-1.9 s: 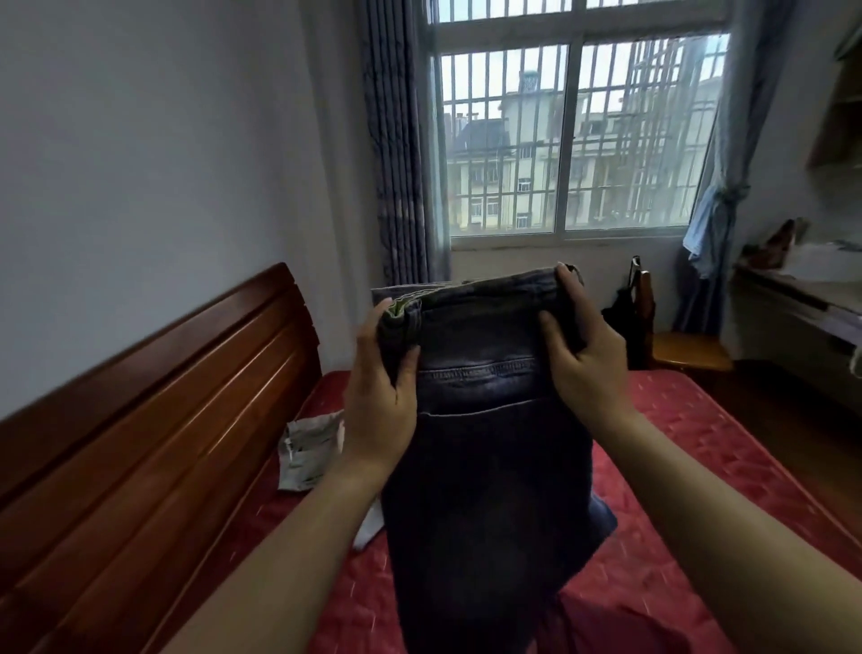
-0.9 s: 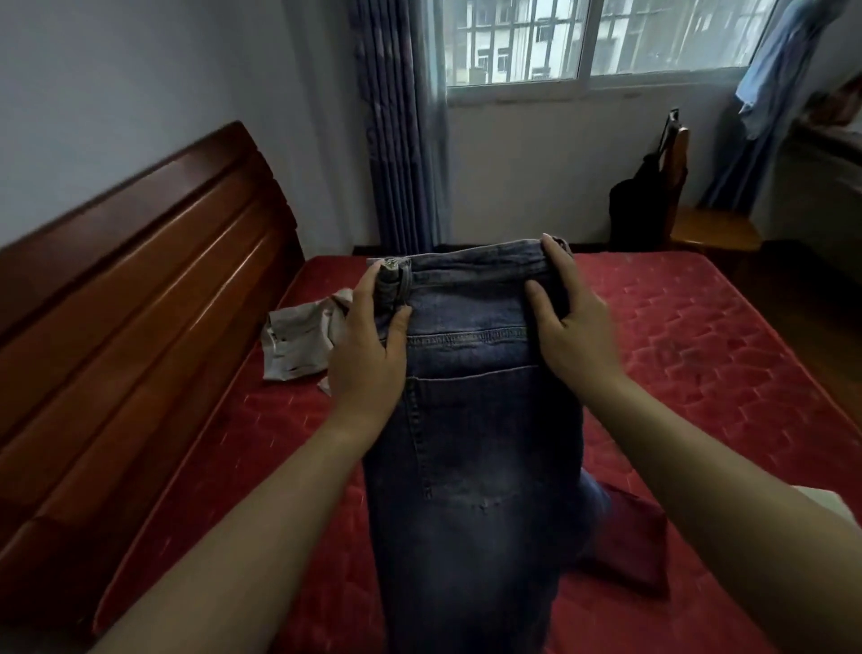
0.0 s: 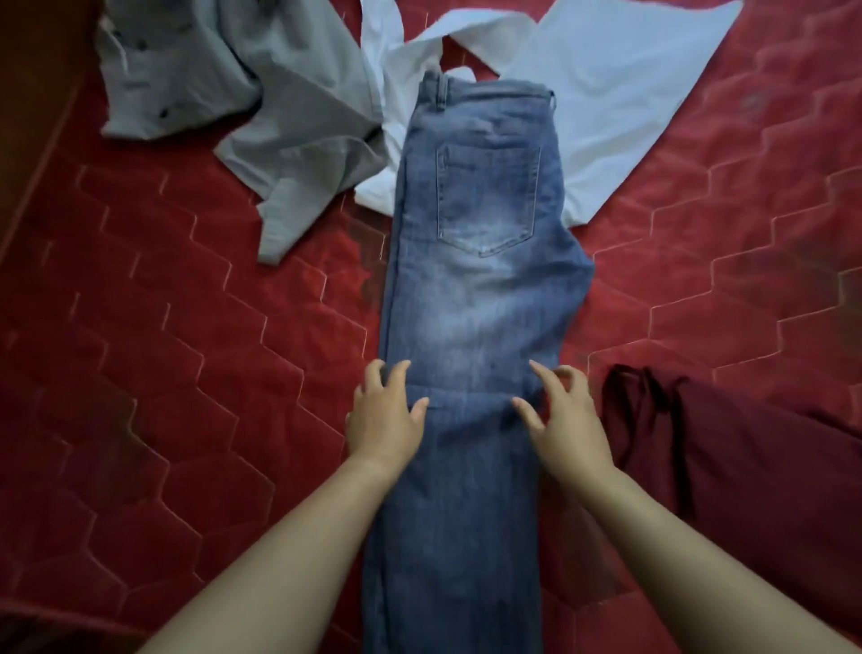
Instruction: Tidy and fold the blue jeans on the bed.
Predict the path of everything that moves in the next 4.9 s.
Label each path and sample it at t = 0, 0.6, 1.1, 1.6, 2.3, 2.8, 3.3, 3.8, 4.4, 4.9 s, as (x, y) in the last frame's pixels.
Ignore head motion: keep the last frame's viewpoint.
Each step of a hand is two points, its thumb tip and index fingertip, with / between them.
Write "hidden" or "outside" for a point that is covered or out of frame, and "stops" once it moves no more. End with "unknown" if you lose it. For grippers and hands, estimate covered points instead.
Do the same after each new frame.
blue jeans: (469, 364) (464, 376) (473, 279) (474, 253) (472, 214) (457, 337) (452, 431) (451, 445) (459, 412) (459, 388)
left hand: (423, 394)/(403, 354) (404, 434)/(395, 385) (445, 270)/(420, 209) (425, 239)/(402, 198) (433, 199)/(400, 170) (414, 354)/(377, 321) (420, 380)/(388, 368) (391, 380)/(336, 353) (400, 333)/(367, 278) (400, 320)/(365, 271)
right hand: (514, 400)/(532, 361) (520, 439)/(533, 394) (507, 256)/(537, 194) (523, 231)/(537, 225) (513, 202)/(547, 166) (500, 355)/(530, 310) (502, 393)/(528, 375) (534, 385)/(559, 380) (501, 334)/(530, 269) (504, 303)/(549, 250)

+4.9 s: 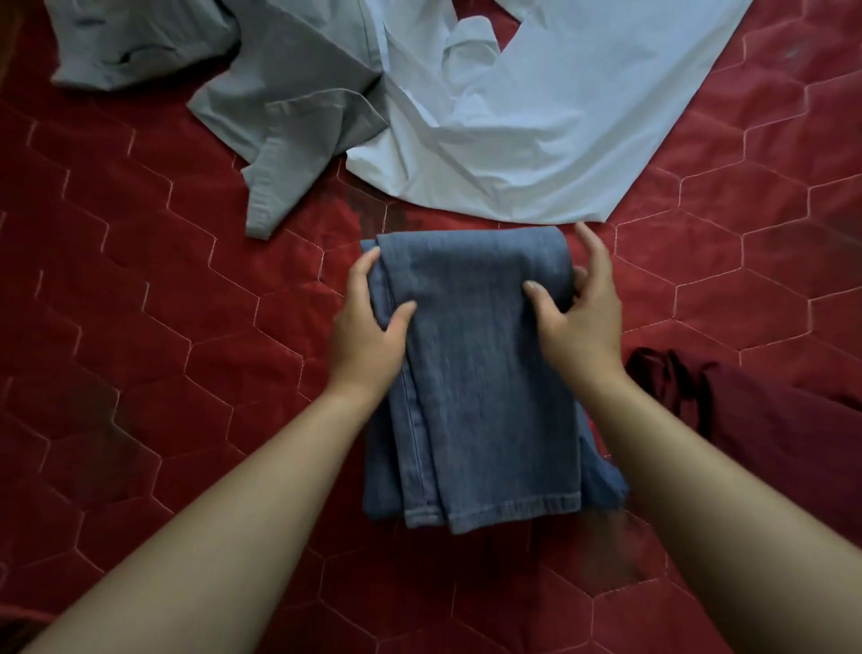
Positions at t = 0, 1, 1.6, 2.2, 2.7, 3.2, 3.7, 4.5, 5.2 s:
blue jeans: (478, 378) (468, 365) (472, 375) (466, 419) (473, 412) (477, 416) (502, 514) (492, 552) (500, 551)
left hand: (412, 303)/(372, 247) (425, 419)/(389, 402) (429, 439)/(414, 426) (436, 397)/(422, 347) (456, 359)/(447, 309) (423, 293)/(414, 273) (428, 502)/(437, 462) (475, 507)/(444, 461) (452, 533)/(400, 486)
right hand: (528, 284)/(580, 224) (521, 413)/(555, 381) (555, 433)/(574, 418) (478, 382)/(487, 332) (478, 349)/(474, 306) (490, 291)/(497, 259) (576, 490)/(567, 386) (504, 525)/(507, 471) (547, 534)/(574, 474)

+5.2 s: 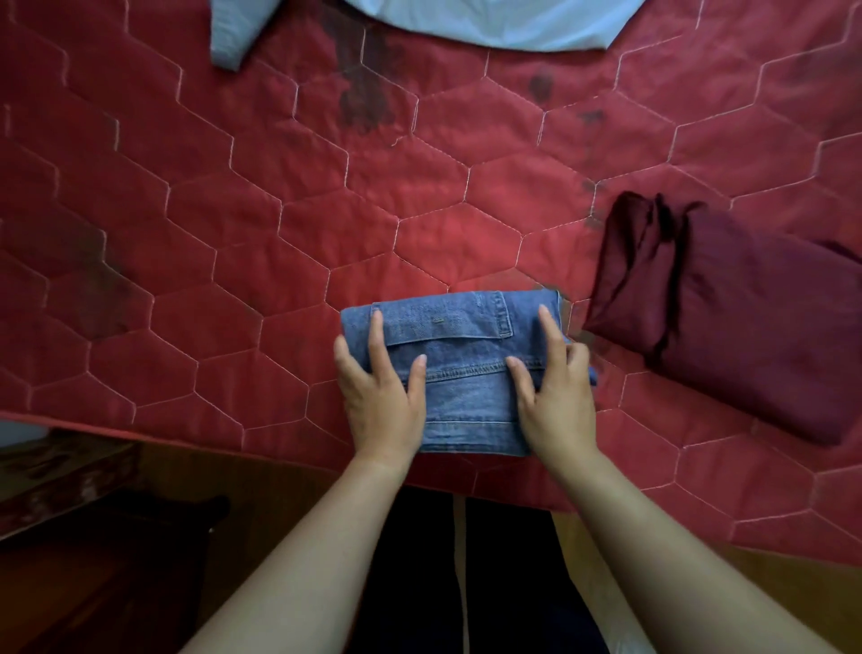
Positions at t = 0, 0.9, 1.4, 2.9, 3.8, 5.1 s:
blue jeans: (465, 371) (477, 385) hidden hidden outside outside
left hand: (422, 356)/(374, 314) (437, 340)/(393, 293) unknown
right hand: (509, 358)/(540, 305) (528, 344)/(566, 292) unknown

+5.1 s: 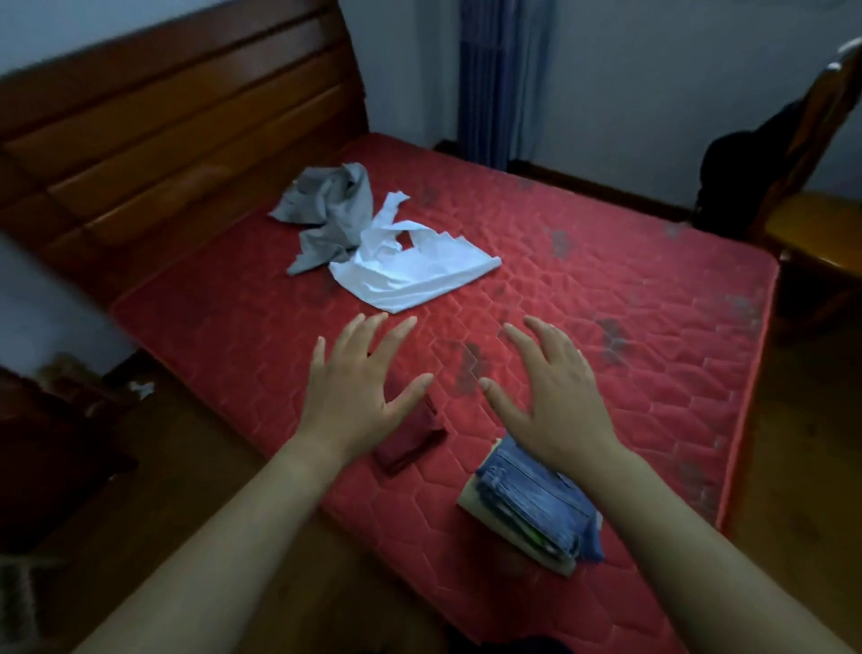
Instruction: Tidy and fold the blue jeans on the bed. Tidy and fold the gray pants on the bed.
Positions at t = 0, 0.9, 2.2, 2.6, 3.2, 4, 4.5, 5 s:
gray pants: (330, 209) (330, 209) (330, 209) (330, 209) (330, 209) (318, 236) (319, 246) (289, 253)
left hand: (426, 372)/(409, 317) outside (118, 149)/(137, 139) (196, 174)/(208, 170) (280, 264)/(284, 253) (275, 257)/(278, 253) (290, 242)/(293, 234) (258, 267)/(267, 259)
right hand: (481, 379)/(502, 324) outside (142, 159)/(171, 152) (210, 184)/(231, 181) (305, 253)/(318, 241) (296, 275)/(298, 274) (307, 259)/(320, 254) (284, 226)/(300, 220)

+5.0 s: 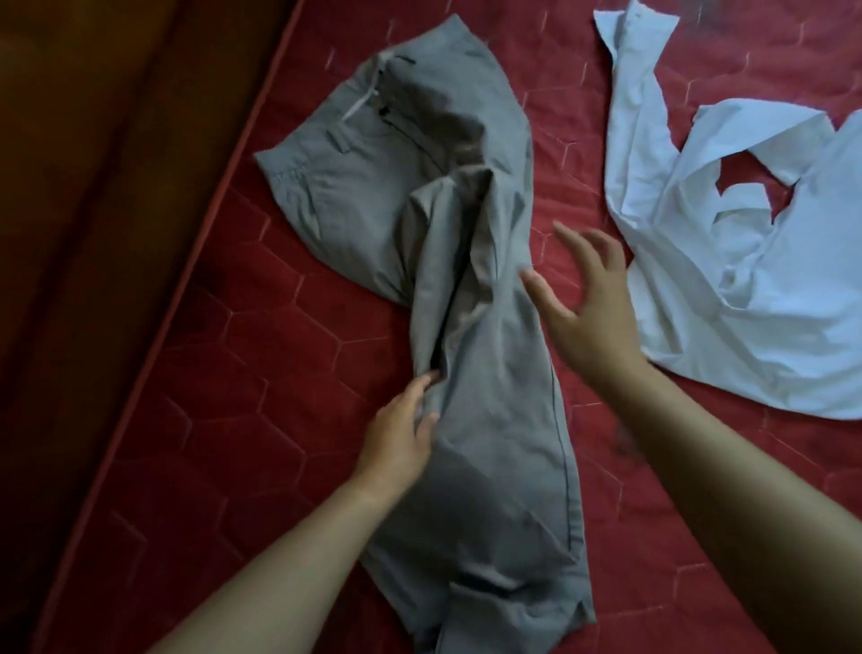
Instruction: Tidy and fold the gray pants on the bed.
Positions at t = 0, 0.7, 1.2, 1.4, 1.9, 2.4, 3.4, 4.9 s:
gray pants: (465, 310) (467, 327) (451, 373) (454, 378) (448, 348) (455, 378) (471, 421) hidden
left hand: (437, 411)/(440, 368) (378, 282)/(367, 251) (347, 364)/(347, 348) (359, 269)/(358, 253) (313, 224)/(310, 221) (331, 266)/(321, 266) (359, 316)/(338, 301) unknown
right hand: (525, 271)/(556, 223) (503, 329)/(512, 288) (494, 378)/(481, 354) (457, 260)/(451, 249) (461, 201)/(476, 194) (458, 252)/(464, 238) (522, 300)/(540, 283) unknown

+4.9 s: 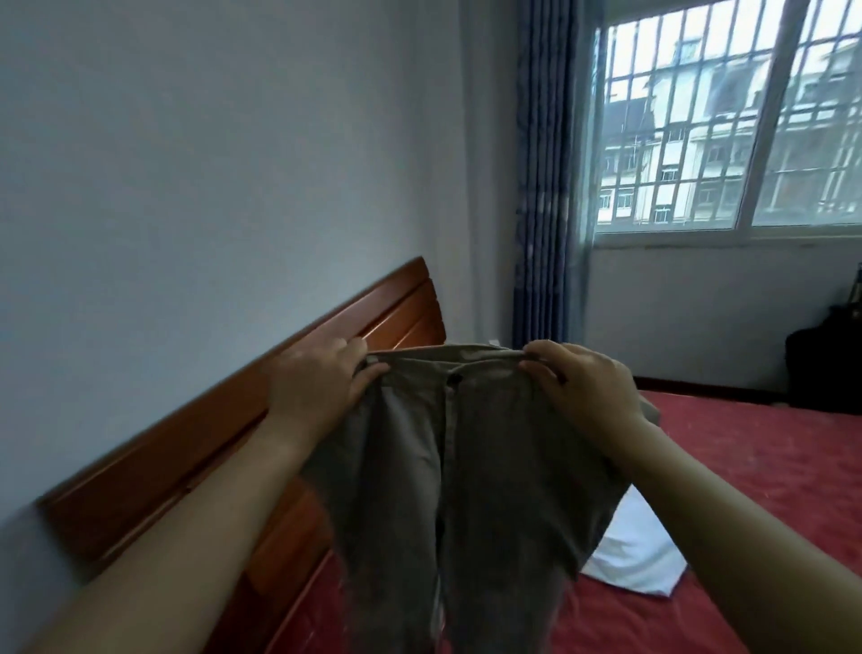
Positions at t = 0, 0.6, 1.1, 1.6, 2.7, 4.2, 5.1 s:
gray pants: (465, 506) (577, 652) (591, 640) (555, 549) (571, 406) outside (538, 603)
left hand: (388, 360)/(354, 357) (471, 426)/(438, 434) (517, 479)/(486, 496) (534, 451)/(529, 457) (525, 311)/(505, 277) (566, 569)/(559, 534) (496, 498)/(489, 469)
right hand: (525, 361)/(522, 350) (685, 449)/(692, 438) (661, 511)/(672, 514) (569, 459)/(578, 472) (593, 293)/(598, 271) (665, 571)/(656, 541) (570, 497)/(570, 477)

